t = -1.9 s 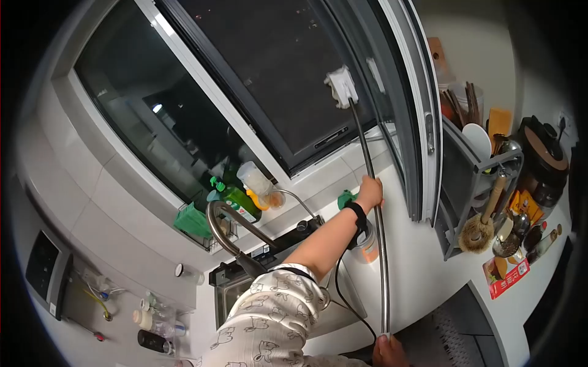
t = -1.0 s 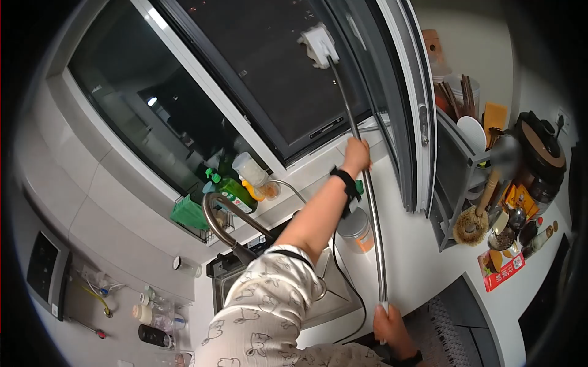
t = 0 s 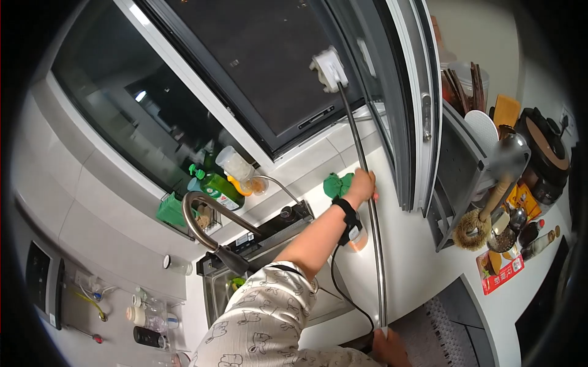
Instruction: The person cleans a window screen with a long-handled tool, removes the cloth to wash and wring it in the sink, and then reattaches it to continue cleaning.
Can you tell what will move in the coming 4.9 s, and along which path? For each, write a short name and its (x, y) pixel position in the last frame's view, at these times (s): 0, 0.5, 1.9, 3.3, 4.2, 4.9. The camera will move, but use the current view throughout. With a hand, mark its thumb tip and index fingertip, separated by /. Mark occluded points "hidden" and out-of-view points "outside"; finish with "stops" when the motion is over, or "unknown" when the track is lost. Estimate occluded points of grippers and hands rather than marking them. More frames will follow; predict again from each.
long-handled flat mop: (369, 193) (319, 153) (358, 194) (316, 198) (327, 154) (298, 140)
off-white cleaning cloth: (328, 70) (241, 1) (317, 67) (252, 74) (234, 51) (170, 43)
left hand: (375, 171)/(368, 179) (313, 90)/(319, 109) (361, 168)/(357, 178) (320, 183)/(316, 192) (325, 142)/(325, 149) (292, 107)/(290, 114)
right hand: (378, 331)/(377, 338) (359, 308)/(361, 321) (367, 333)/(368, 343) (355, 336)/(357, 342) (389, 318)/(392, 309) (376, 306)/(384, 307)

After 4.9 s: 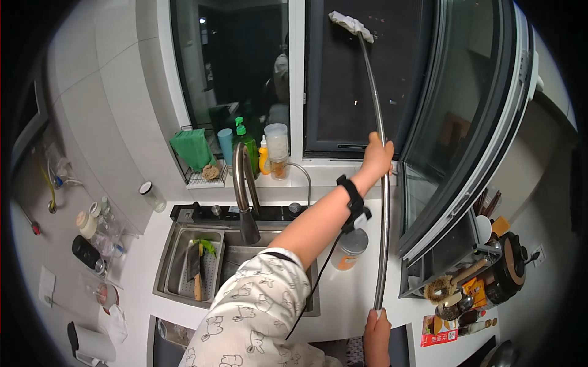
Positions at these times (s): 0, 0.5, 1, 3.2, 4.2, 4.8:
long-handled flat mop: (385, 170) (362, 204) (371, 246) (355, 326) (209, 361) outside
off-white cleaning cloth: (351, 26) (340, 80) (334, 134) (333, 134) (167, 304) (190, 319)
left hand: (392, 145)/(384, 147) (369, 205)/(361, 205) (375, 236)/(373, 238) (370, 318)/(364, 318) (166, 327)/(162, 313) (148, 337)/(161, 319)
right hand: (371, 313)/(372, 317) (352, 346)/(357, 346) outside outside outside (186, 329)/(193, 313)

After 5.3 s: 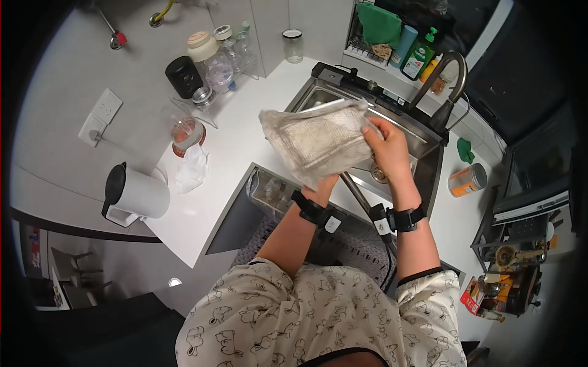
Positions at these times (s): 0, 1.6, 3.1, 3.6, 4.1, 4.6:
long-handled flat mop: (361, 202) (306, 187) (310, 207) stops
off-white cleaning cloth: (317, 140) (381, 174) stops
left hand: (302, 131)/(326, 115) (233, 134)/(237, 143) (130, 291)/(134, 282) (294, 318)/(288, 317) (319, 359)/(319, 358) (271, 348)/(272, 340)
right hand: (363, 128)/(366, 122) (399, 168)/(398, 166) (248, 314)/(259, 312) (257, 360)/(261, 356) (350, 245)/(350, 237) (395, 320)/(397, 321)

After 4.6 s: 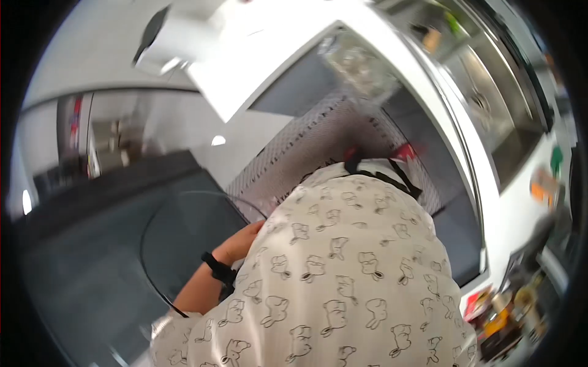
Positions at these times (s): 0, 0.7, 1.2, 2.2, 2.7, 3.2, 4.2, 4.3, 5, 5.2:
left hand: (279, 246)/(285, 235) (279, 212)/(280, 197) (301, 181)/(308, 189) (296, 171)/(296, 171) (302, 160)/(301, 159) (296, 169)/(296, 168) (280, 169)/(296, 173) (284, 170)/(299, 173) (287, 160)/(294, 183) (290, 165)/(287, 185)
right hand: (417, 277)/(417, 278) (405, 313)/(406, 313) (378, 171)/(386, 170) (316, 152)/(323, 157) (320, 149)/(324, 152) (319, 160)/(323, 160) (296, 164)/(302, 162) (298, 166)/(307, 166) (297, 159)/(308, 165) (299, 158)/(308, 163)

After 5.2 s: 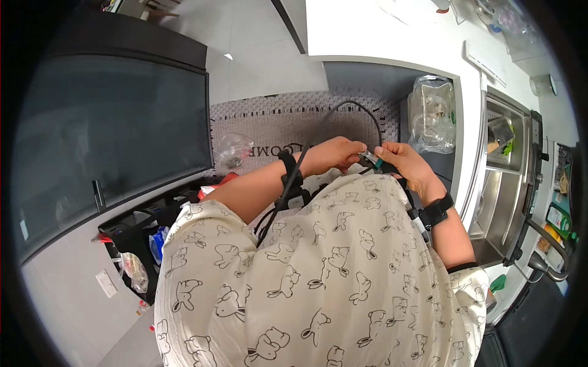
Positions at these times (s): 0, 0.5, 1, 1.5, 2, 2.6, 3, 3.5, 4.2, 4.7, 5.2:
left hand: (363, 147)/(348, 161) (363, 153)/(348, 167) (363, 152)/(351, 169) (358, 147)/(354, 169) (368, 152)/(361, 168) (372, 148)/(369, 159) (375, 183)/(377, 173) (379, 187)/(375, 175) (385, 183)/(381, 173) (373, 182)/(382, 167) unknown
right hand: (377, 149)/(379, 158) (379, 146)/(377, 155) (375, 147)/(376, 157) (383, 137)/(383, 139) (387, 138)/(384, 139) (393, 173)/(391, 160) (396, 190)/(390, 183) (396, 189)/(391, 189) (404, 187)/(401, 180) (412, 196)/(413, 178) unknown

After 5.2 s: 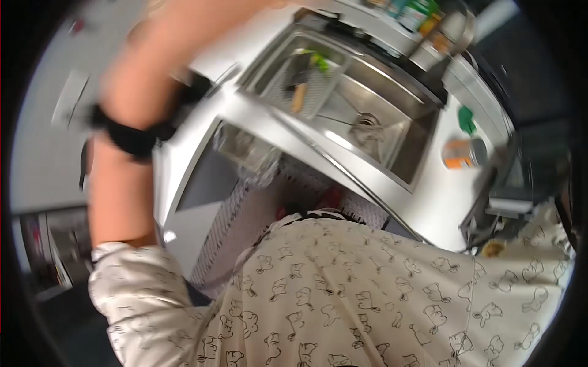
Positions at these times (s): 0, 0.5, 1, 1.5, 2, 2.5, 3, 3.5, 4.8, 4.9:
left hand: outside (384, 226)/(376, 225) (348, 323)/(355, 320) (375, 314)/(366, 302) (403, 340)/(384, 332) (356, 244)/(360, 247) (340, 173)/(349, 176) (365, 114)/(365, 119) (379, 113)/(383, 118) (372, 115)/(381, 121)
right hand: (495, 30)/outside (466, 246)/(469, 234) (554, 202)/(557, 190) (330, 293)/(329, 290) (316, 315)/(316, 311) (540, 200)/(537, 191) (387, 148)/(383, 143) (375, 132)/(372, 131) (383, 123)/(379, 124) (378, 119)/(373, 118)

